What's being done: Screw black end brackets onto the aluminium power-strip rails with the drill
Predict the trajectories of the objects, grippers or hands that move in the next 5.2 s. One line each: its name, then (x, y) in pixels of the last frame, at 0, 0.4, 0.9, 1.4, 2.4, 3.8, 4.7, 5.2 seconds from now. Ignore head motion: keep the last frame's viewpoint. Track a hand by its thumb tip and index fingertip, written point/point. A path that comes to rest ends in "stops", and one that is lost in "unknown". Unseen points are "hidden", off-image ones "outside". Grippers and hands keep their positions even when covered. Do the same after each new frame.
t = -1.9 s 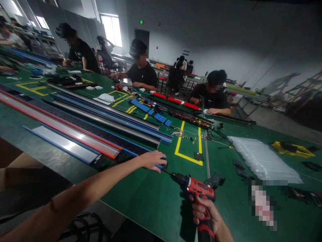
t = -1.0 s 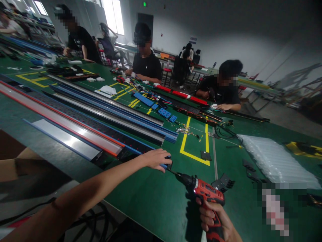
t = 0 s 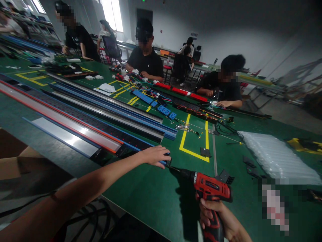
red and black cordless drill: (209, 188) (208, 189) (208, 191) (207, 192) (205, 198) (204, 190) (204, 187) (202, 182)
right hand: (201, 201)/(196, 199) (200, 202)/(197, 201) (198, 203)/(197, 203) (198, 206)/(193, 200) (198, 208)/(193, 205) (197, 201)/(195, 199) (198, 199)/(195, 198) (194, 193)/(191, 189)

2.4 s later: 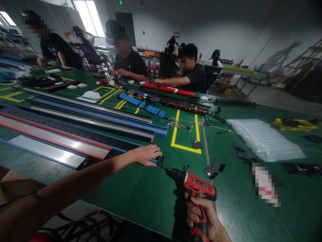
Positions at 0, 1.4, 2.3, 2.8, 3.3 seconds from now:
red and black cordless drill: (198, 188) (196, 180) (196, 178) (193, 174) (215, 189)
left hand: (155, 166)/(160, 157) (156, 166)/(160, 156) (155, 166)/(159, 156) (154, 166)/(158, 155) (153, 167)/(164, 150)
right hand: (191, 199)/(187, 197) (191, 193)/(189, 191) (191, 190)/(189, 190) (187, 186)/(184, 182) (209, 205)/(203, 196)

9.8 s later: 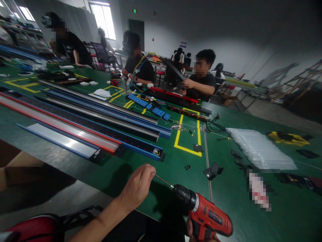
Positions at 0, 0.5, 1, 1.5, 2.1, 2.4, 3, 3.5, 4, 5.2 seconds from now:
red and black cordless drill: hidden hidden (210, 195) (201, 176) (198, 172) stops
left hand: (153, 173)/(155, 176) (161, 178)/(161, 173) (156, 170)/(163, 162) (157, 161)/(161, 157) stops

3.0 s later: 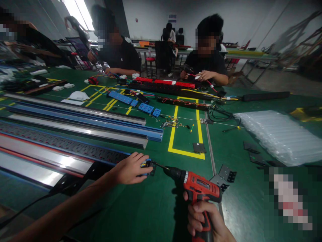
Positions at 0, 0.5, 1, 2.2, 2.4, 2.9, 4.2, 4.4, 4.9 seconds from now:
red and black cordless drill: (200, 188) (200, 188) (200, 188) (200, 188) (199, 188) (199, 189) (199, 174) (198, 172) (198, 170)
right hand: (194, 208)/(187, 198) (195, 209)/(187, 199) (195, 208)/(187, 198) (194, 208)/(187, 198) (195, 208)/(187, 198) (194, 208)/(187, 198) (198, 185)/(190, 185) (198, 178)/(193, 183) (197, 175)/(196, 183)

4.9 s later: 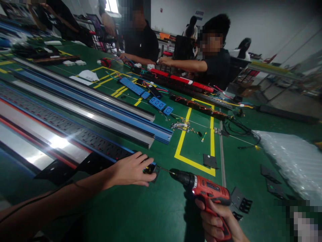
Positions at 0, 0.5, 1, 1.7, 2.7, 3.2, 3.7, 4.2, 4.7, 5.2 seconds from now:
right hand: (209, 197)/(204, 206) (208, 203)/(202, 207) (207, 207)/(199, 202) (207, 207)/(200, 204) (207, 207)/(201, 206) (207, 208)/(203, 207) (207, 208)/(201, 206) (206, 207)/(200, 206) (206, 206)/(201, 206) (206, 206)/(199, 205)

